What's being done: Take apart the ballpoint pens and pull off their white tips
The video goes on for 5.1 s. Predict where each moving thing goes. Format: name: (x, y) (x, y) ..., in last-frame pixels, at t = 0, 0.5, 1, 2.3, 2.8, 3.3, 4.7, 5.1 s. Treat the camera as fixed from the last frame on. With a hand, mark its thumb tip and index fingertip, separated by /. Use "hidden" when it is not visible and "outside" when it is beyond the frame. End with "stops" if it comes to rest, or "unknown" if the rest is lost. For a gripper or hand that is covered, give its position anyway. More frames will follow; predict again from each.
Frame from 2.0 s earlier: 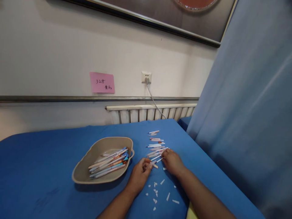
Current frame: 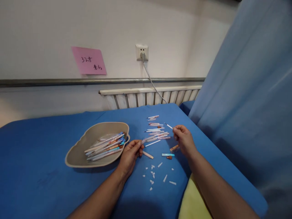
translucent white pen grip section: (144, 141) (147, 145) (148, 145) (149, 155) (154, 154) (149, 148) (150, 148) (151, 152)
white ink refill: (170, 127) (169, 126) (170, 138) (154, 151) (158, 150) (152, 144) (153, 145) (155, 148)
light blue pen barrel: (168, 155) (168, 155) (168, 155) hidden hidden (168, 155) (170, 140) (165, 138)
left hand: (143, 142)/(143, 145) (148, 145)/(147, 147) (146, 146)/(146, 146) (155, 156)/(158, 150) (156, 155)/(161, 154) (152, 149)/(152, 149) (152, 149)/(153, 149) (154, 152)/(155, 152)
right hand: (173, 128)/(175, 130) (174, 129)/(174, 129) (164, 139)/(165, 140) (158, 144)/(155, 146) (162, 142)/(157, 145) (170, 152)/(169, 154) (168, 138)/(168, 136) (165, 135)/(166, 135)

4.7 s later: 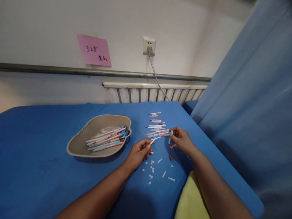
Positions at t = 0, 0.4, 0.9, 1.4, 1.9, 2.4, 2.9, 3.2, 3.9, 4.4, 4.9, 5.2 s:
translucent white pen grip section: (151, 144) (152, 147) (152, 148) (152, 148) (148, 151) (147, 150) (145, 145) stops
light blue pen barrel: (171, 137) (166, 135) (161, 139) (162, 139) (159, 143) stops
left hand: (153, 145)/(154, 144) (155, 148)/(155, 147) (154, 150)/(156, 149) (154, 149)/(155, 149) (155, 150)/(155, 147) (154, 151)/(153, 145) (152, 145)/(149, 147) stops
right hand: (169, 135)/(169, 133) (167, 132)/(167, 131) (162, 136)/(163, 135) (163, 137)/(164, 136) (159, 143)/(162, 143) (157, 148)/(158, 149) (159, 144)/(160, 145) (158, 144)/(160, 148) (157, 144)/(158, 145) (157, 144)/(159, 143) stops

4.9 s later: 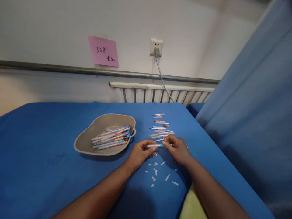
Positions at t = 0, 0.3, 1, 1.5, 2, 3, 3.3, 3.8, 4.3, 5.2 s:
translucent white pen grip section: (151, 146) (150, 145) (151, 147) (154, 148) (155, 144) (154, 148) (152, 153) stops
light blue pen barrel: (166, 145) (165, 145) (165, 142) (165, 143) (174, 133) (165, 142) (164, 146) (164, 147) (164, 148) (163, 150)
left hand: (158, 149)/(156, 145) (157, 147)/(154, 143) (156, 146)/(153, 146) (159, 149)/(158, 150) (157, 145)/(156, 147) (157, 148)/(157, 150) (160, 156)/(159, 148) (158, 153)/(156, 155) (158, 153)/(156, 155) (158, 154)/(159, 154)
right hand: (163, 142)/(164, 146) (162, 143)/(164, 145) (160, 144)/(164, 143) (159, 146)/(162, 145) (172, 132)/(169, 134) (164, 140)/(166, 143) (161, 146)/(162, 147) (161, 148)/(163, 151) (159, 150)/(161, 151) (159, 151)/(161, 153)

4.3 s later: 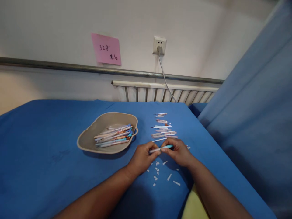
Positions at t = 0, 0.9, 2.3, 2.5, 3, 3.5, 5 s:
translucent white pen grip section: (154, 150) (155, 150) (156, 143) (156, 143) (156, 146) (157, 145) (159, 147)
left hand: (160, 152)/(158, 154) (161, 153)/(161, 153) (157, 143)/(156, 144) (157, 143)/(155, 145) (158, 146)/(157, 148) (159, 147)/(158, 146) (159, 147)/(159, 145)
right hand: (161, 149)/(163, 150) (162, 150)/(163, 152) (164, 147)/(164, 149) (162, 149)/(163, 151) (162, 149)/(164, 153) (162, 148)/(163, 151) (165, 141)/(169, 150)

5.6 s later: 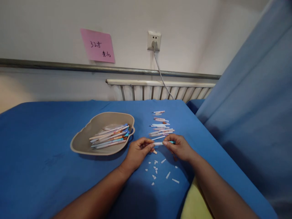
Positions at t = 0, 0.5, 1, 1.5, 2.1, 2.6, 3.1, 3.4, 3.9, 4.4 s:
white ink refill: hidden (159, 136) (163, 135) (164, 139) hidden hidden hidden hidden hidden hidden
light blue pen barrel: (166, 143) (183, 132) (172, 139) (172, 139) (172, 139) (172, 139) (172, 139) (172, 139) (172, 139) hidden
peach patterned pen barrel: (183, 144) (183, 144) (180, 145) (176, 141) (167, 144) (165, 143) (165, 144) (164, 136) (165, 137) (167, 138)
left hand: (155, 145)/(154, 144) (153, 140)/(151, 139) (154, 141)/(152, 141) (154, 142)/(152, 141) (157, 146)/(155, 144) (156, 145)/(155, 143) (157, 146)/(155, 143) (152, 140)/(150, 139) (154, 141)/(151, 141) (154, 141)/(152, 142)
right hand: (162, 143)/(165, 145) (180, 131)/(182, 135) (178, 141)/(177, 137) (177, 144)/(178, 145) (170, 144)/(168, 147) (166, 143)/(168, 145) (166, 139)/(168, 149) (176, 128)/(169, 132) (170, 133)/(172, 138) (180, 126)/(171, 131)

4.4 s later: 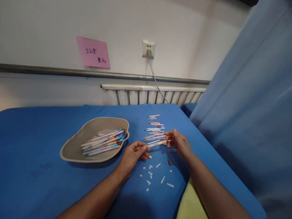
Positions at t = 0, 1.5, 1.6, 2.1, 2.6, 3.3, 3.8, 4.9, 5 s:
translucent white pen grip section: (150, 145) (153, 158) (153, 158) (153, 156) (154, 151) (155, 151) (146, 169) (147, 197) (146, 199)
white ink refill: hidden hidden hidden (159, 147) (159, 144) (161, 143) (158, 169) (158, 198) (157, 199)
peach patterned pen barrel: (161, 142) (162, 144) (163, 143) (169, 136) (163, 149) (162, 147) (163, 147) (166, 139) (166, 139)
left hand: (149, 146)/(147, 147) (154, 152)/(158, 156) (153, 152)/(158, 155) (154, 155)/(157, 155) (153, 154)/(154, 153) (156, 156)/(156, 155) (152, 178)/(149, 177) (145, 200)/(144, 205) (142, 201)/(143, 204)
right hand: (174, 130)/(165, 136) (161, 143)/(162, 146) (163, 141)/(163, 145) (168, 135)/(166, 139) (160, 147)/(160, 148) (158, 147)/(161, 151) (160, 145)/(164, 148) (166, 136)/(164, 134) (167, 135)/(164, 134)

